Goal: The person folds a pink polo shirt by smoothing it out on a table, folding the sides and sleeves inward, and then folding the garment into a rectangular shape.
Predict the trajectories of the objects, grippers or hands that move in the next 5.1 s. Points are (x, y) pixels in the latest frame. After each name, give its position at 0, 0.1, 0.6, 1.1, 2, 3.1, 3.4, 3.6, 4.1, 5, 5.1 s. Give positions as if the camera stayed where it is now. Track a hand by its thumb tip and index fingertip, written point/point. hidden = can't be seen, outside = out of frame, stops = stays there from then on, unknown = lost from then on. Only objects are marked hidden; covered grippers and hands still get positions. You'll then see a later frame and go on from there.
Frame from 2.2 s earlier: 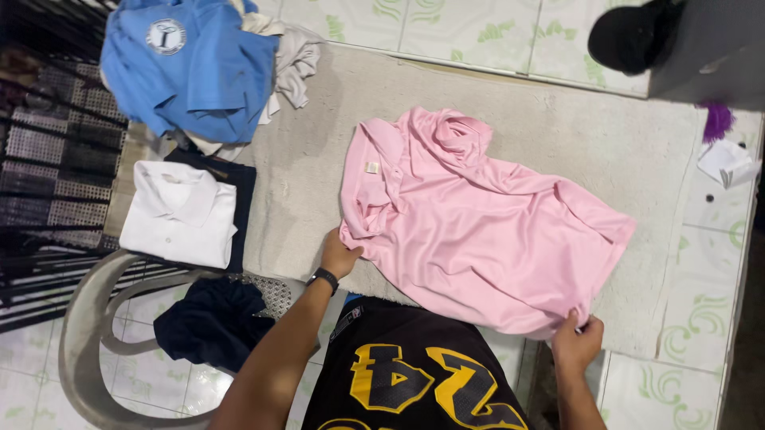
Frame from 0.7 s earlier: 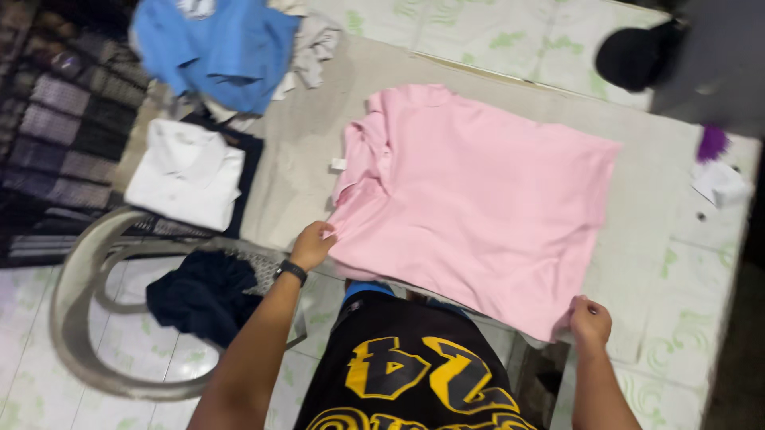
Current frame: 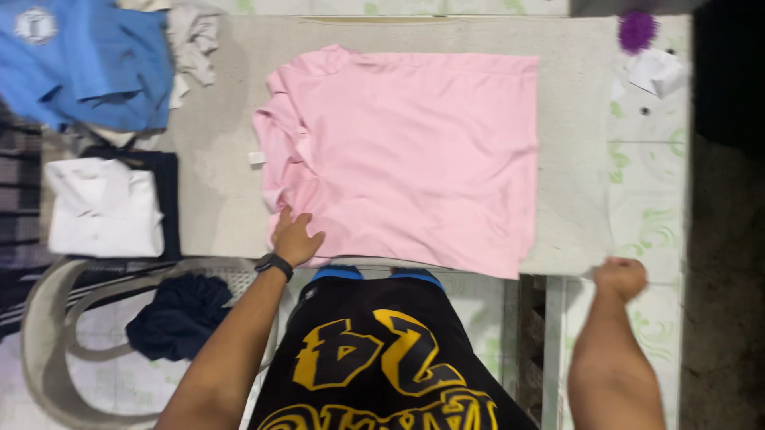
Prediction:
pink polo shirt: (404, 161) (414, 158) (416, 152) (429, 155) (431, 170) (424, 176) (426, 172) (428, 170) (431, 171) (426, 169) (424, 168)
left hand: (323, 236)/(309, 217) (322, 235)/(309, 215) (301, 211)/(297, 207) (329, 193)/(322, 180) (338, 189)/(333, 184) (345, 190)/(340, 177) (340, 180)/(338, 174) (341, 179)/(344, 174) (346, 179)/(346, 176) (341, 178)/(337, 168) (336, 179)/(335, 157)
right hand: (608, 261)/(614, 261) (609, 263)/(623, 260) (373, 193)/(371, 187) (344, 168)/(351, 164) (348, 184)/(347, 186) (338, 186)/(342, 181) (347, 179)/(347, 179) (357, 178)/(355, 181) (357, 177)/(353, 181) (341, 181)/(346, 181) (340, 182)/(346, 182)

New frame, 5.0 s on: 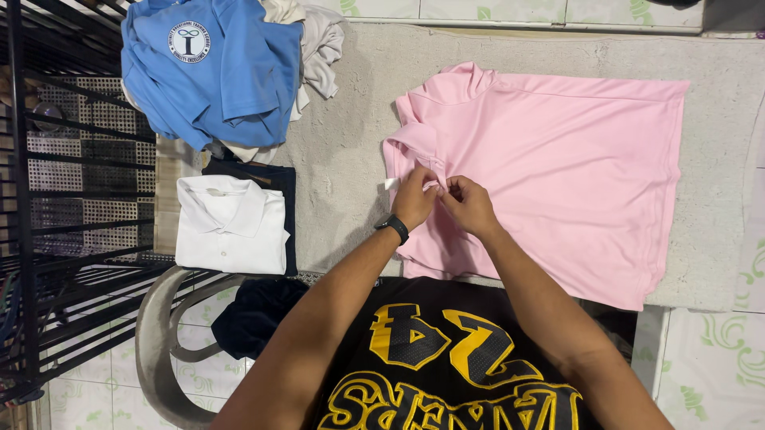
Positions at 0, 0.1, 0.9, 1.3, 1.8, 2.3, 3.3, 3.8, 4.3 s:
left hand: (436, 187)/(432, 175) (433, 188)/(433, 165) (441, 185)/(440, 180) (440, 182)/(438, 169) (440, 207)/(435, 195) (412, 185)/(411, 179) (427, 182)/(426, 180) (430, 190)/(426, 178) (430, 188)/(444, 178)

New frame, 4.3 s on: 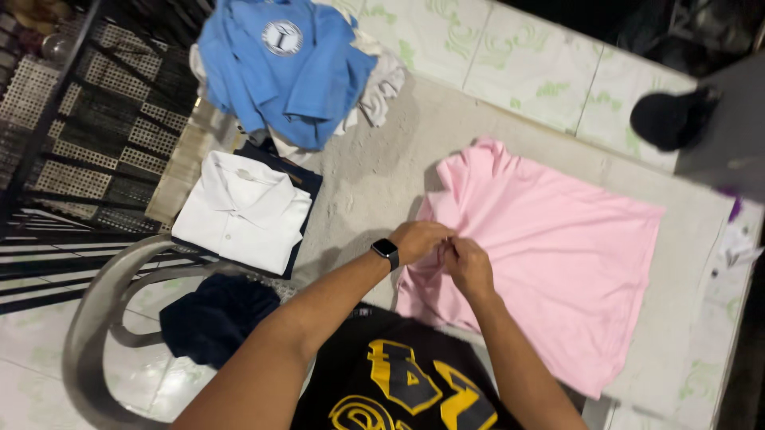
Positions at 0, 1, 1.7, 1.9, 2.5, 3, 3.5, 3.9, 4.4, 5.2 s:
pink polo shirt: (532, 263) (522, 264) (544, 273) (536, 273) (530, 271) (508, 270) (493, 252) (488, 248) (483, 246) (488, 263)
left hand: (437, 237)/(453, 232) (417, 242)/(426, 239) (442, 246)/(437, 228) (438, 250)/(440, 239) (422, 242)/(407, 209) (372, 217)/(367, 219) (369, 283)/(351, 270) (375, 272)/(365, 260) (363, 323)/(340, 289) (348, 315)/(348, 303)
right hand: (447, 246)/(449, 243) (430, 244)/(423, 246) (444, 250)/(445, 245) (437, 256)/(436, 257) (447, 227)/(439, 233) (444, 249)/(451, 237) (422, 306)/(430, 289) (446, 312)/(452, 297) (457, 317)/(458, 307) (536, 365)/(565, 366)

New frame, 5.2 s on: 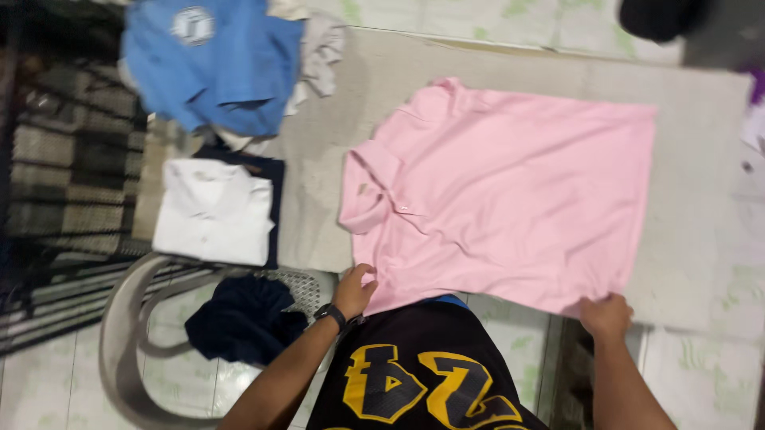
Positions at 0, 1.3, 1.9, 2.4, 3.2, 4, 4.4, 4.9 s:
pink polo shirt: (508, 201) (483, 183) (484, 171) (490, 173) (552, 30) (502, 142) (506, 146) (504, 182)
left hand: (375, 282)/(373, 270) (344, 224)/(323, 205) (336, 217)/(334, 220) (332, 201)/(348, 199) unknown
right hand: (579, 293)/(612, 289) (639, 254)/(633, 241) (645, 228)/(636, 229) (632, 274)/(627, 256) outside (612, 259)/(613, 265) (659, 268)/(662, 271) (630, 309)/(632, 307)

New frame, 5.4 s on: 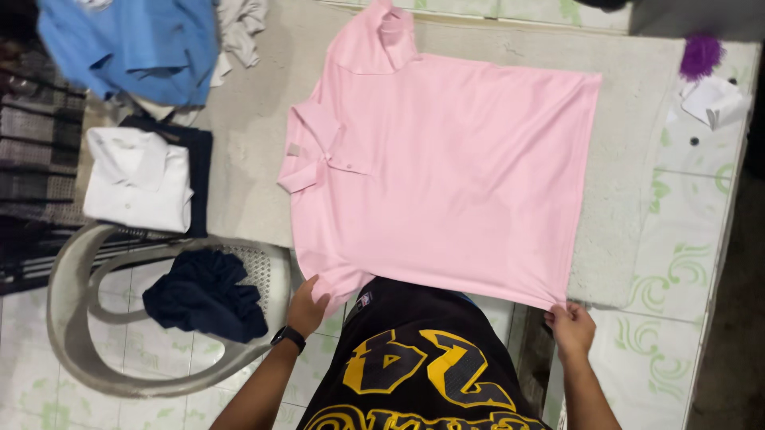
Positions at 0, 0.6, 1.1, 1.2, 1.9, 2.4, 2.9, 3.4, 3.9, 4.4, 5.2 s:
pink polo shirt: (445, 177) (446, 189) (443, 192) (443, 193) (443, 188) (462, 177) (451, 173) (455, 176) (454, 183) (449, 172) (441, 160)
left hand: (326, 295)/(317, 276) (341, 234)/(334, 219) (372, 180)/(368, 163) (369, 174)/(365, 155) (361, 125)/(345, 103) (366, 127)/(348, 103) (333, 115)/(333, 100) (333, 110)/(327, 102) (292, 189)/(279, 182) (312, 237)/(302, 236) (316, 239)/(310, 238)
right hand: (554, 305)/(556, 303) (567, 255)/(570, 252) (579, 107)/(595, 114) (580, 107)/(587, 121) (476, 77)/(467, 77) (394, 92)/(411, 62) (403, 42)/(422, 44) (424, 25)/(430, 24) (540, 168)/(559, 156) (571, 271)/(599, 280) (549, 280)/(566, 283)

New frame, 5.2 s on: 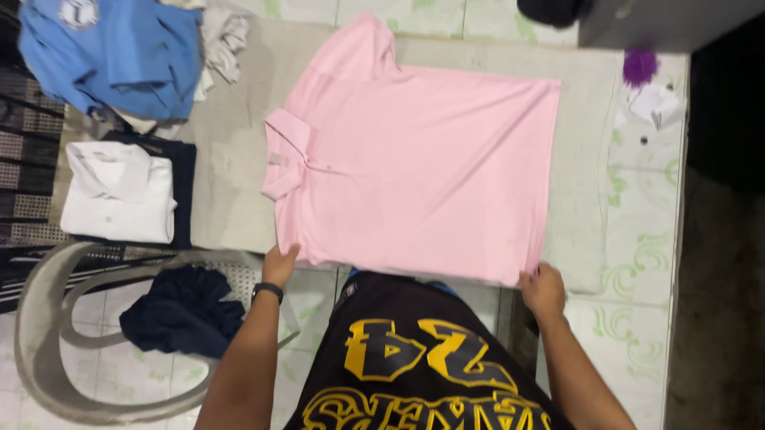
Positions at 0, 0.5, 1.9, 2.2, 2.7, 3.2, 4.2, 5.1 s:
pink polo shirt: (416, 167) (419, 166) (424, 170) (434, 190) (436, 159) (428, 153) (415, 147) (447, 64)
left hand: (299, 247)/(293, 247) (292, 248)/(283, 251) (137, 75)/(197, 79) (268, 91)/(287, 92) (324, 134)/(305, 120) (316, 227)/(300, 228) (293, 208)/(296, 207) (202, 47)/(214, 49)
right hand: (522, 274)/(538, 276) (528, 280)/(534, 290) (717, 182)/(672, 173) (618, 147)/(595, 145) (552, 174)/(563, 168) (527, 259)/(550, 257) (521, 253)/(522, 263) (707, 82)/(689, 80)

